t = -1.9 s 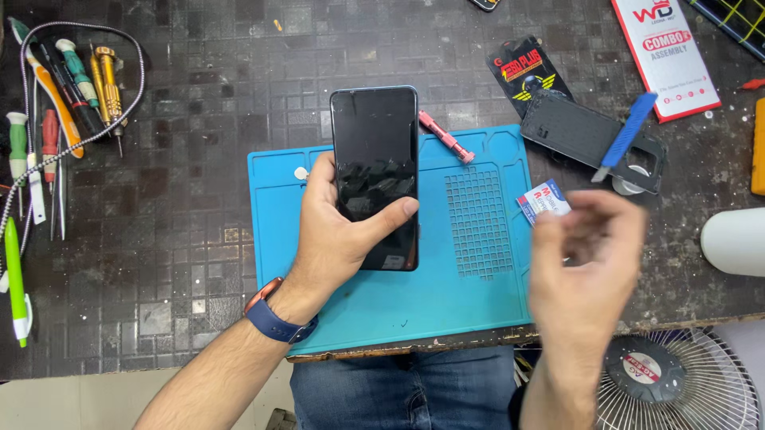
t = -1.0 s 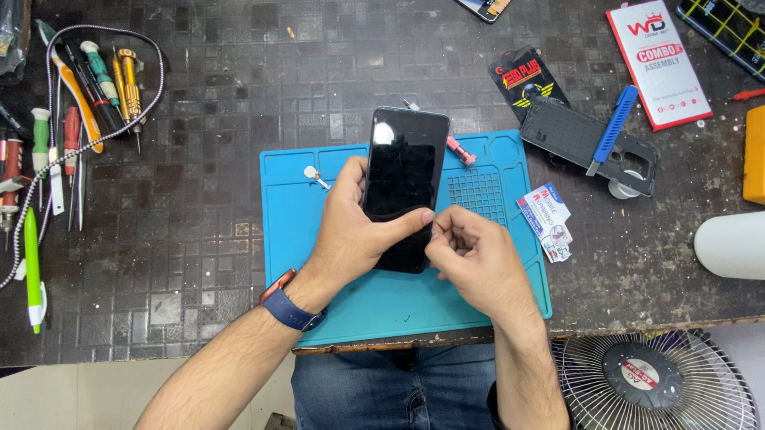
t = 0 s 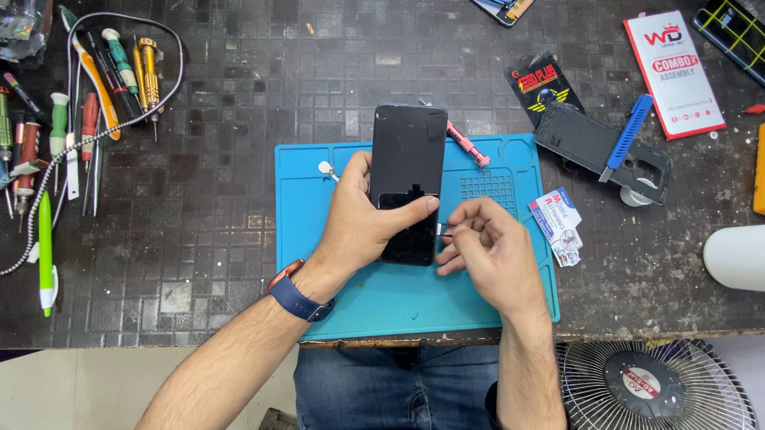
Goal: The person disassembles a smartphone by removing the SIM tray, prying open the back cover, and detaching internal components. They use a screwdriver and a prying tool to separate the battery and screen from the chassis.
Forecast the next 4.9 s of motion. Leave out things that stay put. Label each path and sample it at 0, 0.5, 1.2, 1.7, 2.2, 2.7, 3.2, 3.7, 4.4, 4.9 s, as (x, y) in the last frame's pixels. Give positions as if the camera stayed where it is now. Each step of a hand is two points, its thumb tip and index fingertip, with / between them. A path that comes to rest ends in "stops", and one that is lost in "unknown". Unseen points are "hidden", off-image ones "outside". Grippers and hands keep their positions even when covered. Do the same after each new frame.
black smartphone: (406, 185) (399, 179) (256, 122) (276, 130) (380, 175) (399, 183) (405, 189) (409, 193) (431, 215) (445, 233)
small SIM tray: (440, 229) (450, 229) (429, 152) (359, 149) (359, 151) stops
left hand: (431, 201)/(401, 165) (427, 193)/(396, 158) (239, 106)/(277, 118) (265, 118)/(292, 147) (420, 182)/(397, 154) (438, 202)/(409, 153) (441, 214)/(418, 163) (445, 219)/(418, 159) (456, 246)/(441, 175) (456, 285)/(449, 211)
right hand: (458, 227)/(453, 225) (464, 220)/(463, 224) (447, 144)/(448, 150) (368, 144)/(381, 133) (434, 221)/(427, 212) (427, 242)/(425, 237) (427, 252)/(426, 241) (431, 252)/(429, 246) (449, 243)/(469, 213) (501, 222)/(517, 198)

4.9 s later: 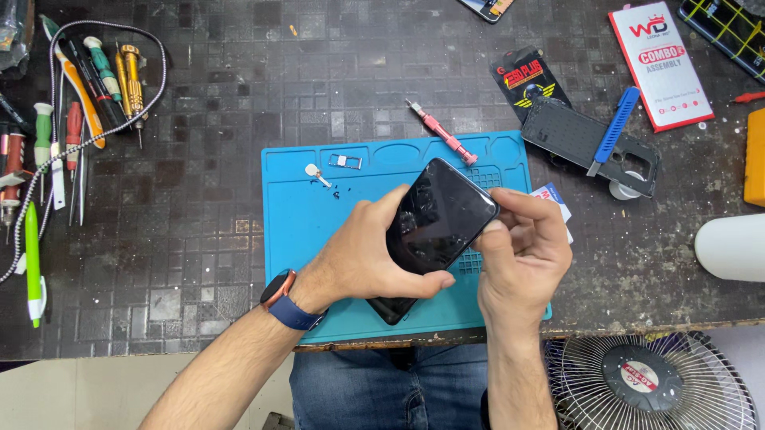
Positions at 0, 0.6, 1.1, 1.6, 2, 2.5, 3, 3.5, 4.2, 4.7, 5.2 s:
black smartphone: (430, 234) (441, 255) (439, 284) (495, 242) (450, 195) (413, 194) (417, 198) (417, 205) (411, 207) (402, 217) (407, 217)
left hand: (442, 286)/(434, 213) (438, 310)/(427, 244) (432, 332)/(410, 266) (444, 268)/(374, 167) (484, 183)/(411, 115) (426, 151)/(394, 117) (434, 160)/(395, 122) (436, 169)/(398, 127) (425, 173)/(391, 117) (415, 164)/(381, 110) (440, 186)/(389, 124)
right hand: (485, 222)/(500, 198) (511, 250)/(509, 221) (498, 300)/(484, 252) (521, 270)/(541, 248) (429, 269)/(474, 240) (420, 288)/(439, 229) (434, 288)/(460, 235) (445, 283)/(458, 242) (442, 299)/(466, 249) (447, 312)/(440, 257) (444, 296)/(442, 254)

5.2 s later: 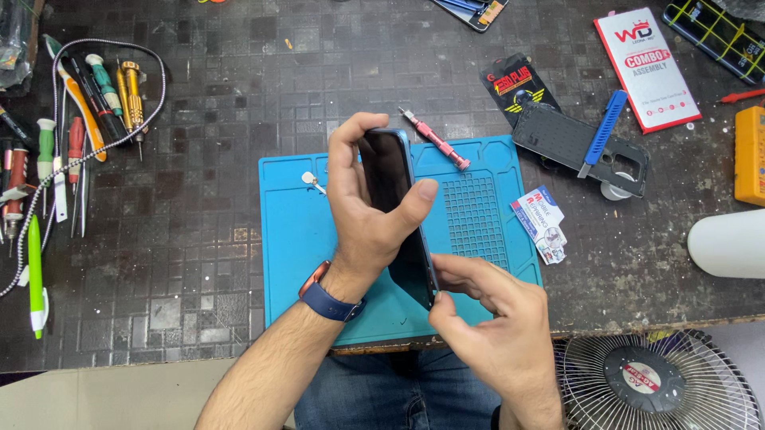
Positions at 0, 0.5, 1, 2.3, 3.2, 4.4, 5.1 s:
black smartphone: (402, 220) (407, 225) (411, 229) (426, 236) (440, 275) (354, 244) (355, 242)
left hand: (433, 188)/(382, 130) (453, 208)/(403, 149) (449, 222)/(407, 161) (446, 277)/(409, 169) (479, 314)/(433, 230) (301, 210)/(381, 125) (303, 196)/(425, 140)
right hand: (441, 298)/(438, 256) (441, 270)/(446, 236) (442, 258)/(454, 210) (462, 264)/(469, 231) (492, 308)/(501, 299) (441, 292)/(444, 273) (425, 298)/(426, 289)

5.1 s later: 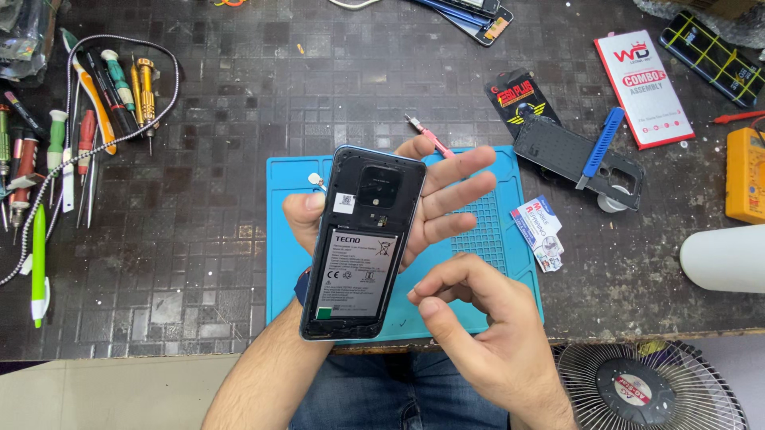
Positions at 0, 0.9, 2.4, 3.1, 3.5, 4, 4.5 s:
black smartphone: (362, 244) (368, 245) (409, 243) (455, 210) (364, 210) (366, 211) (374, 213)
left hand: (315, 197)/(433, 148) (328, 202)/(434, 151) (436, 305)/(403, 177) (395, 169)/(379, 120) (349, 142)/(353, 135) (350, 138)/(350, 138) (365, 147)/(344, 140)
right hand: (426, 302)/(427, 293) (424, 301)/(426, 294) (442, 330)/(477, 245) (449, 254)/(493, 257) (369, 278)/(398, 262) (394, 293)/(403, 253) (402, 292)/(416, 265)

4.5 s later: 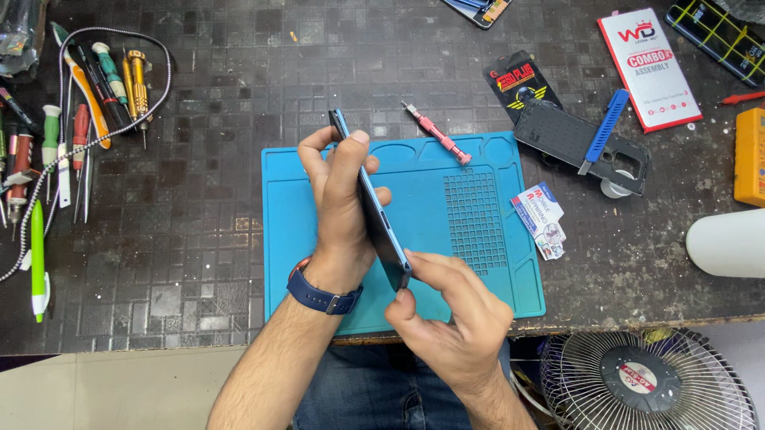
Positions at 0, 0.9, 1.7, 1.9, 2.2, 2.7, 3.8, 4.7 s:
black smartphone: (371, 203) (372, 205) (355, 213) (353, 215) (350, 218) (350, 217) (351, 216) (262, 206)
blue-edged phone rear frame: hidden (375, 193) (376, 200) (376, 199) (379, 197) (396, 194) (409, 188) (415, 148)
left hand: (359, 135)/(340, 129) (370, 144)/(343, 128) (329, 146)/(326, 124) (323, 150)/(332, 120) (316, 154)/(336, 118) (320, 154)/(341, 114) (309, 154)/(343, 119) (183, 164)/(223, 115)
right hand: (401, 283)/(414, 255) (408, 284)/(415, 260) (424, 288)/(427, 269) (420, 291)/(425, 268) (426, 289)/(430, 268) (450, 278)/(459, 258) (461, 265)/(473, 246) (483, 196)/(483, 183)

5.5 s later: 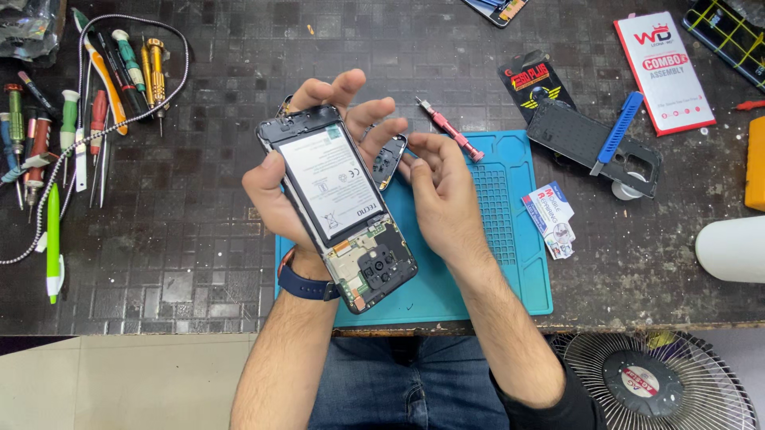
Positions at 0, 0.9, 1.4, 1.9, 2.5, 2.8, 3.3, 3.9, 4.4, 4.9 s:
black smartphone: (337, 208) (411, 203) (465, 209) (431, 241) stops
blue-edged phone rear frame: (359, 143) (334, 140) stops
pink precision screwdriver: (449, 130) (449, 130) (449, 130) (449, 130) (484, 123) (478, 153) (441, 186) (410, 216) (400, 226) (378, 236)
left hand: (272, 161)/(326, 103) (375, 174)/(382, 70) (439, 169)/(442, 146) (392, 224)/(386, 195) (395, 291)/(369, 211) (398, 289)/(372, 213) (395, 289)/(373, 207) (397, 286)/(373, 209) (394, 285)/(375, 223) (398, 284)/(378, 218)
right hand: (417, 159)/(412, 138) (476, 255)/(482, 222) (513, 240)/(522, 203) (496, 162)/(499, 147) (506, 125)/(518, 117) (502, 142)/(511, 126) (428, 199)/(461, 149) (393, 236)/(419, 183) (386, 245)/(409, 204) (380, 251)/(373, 222)

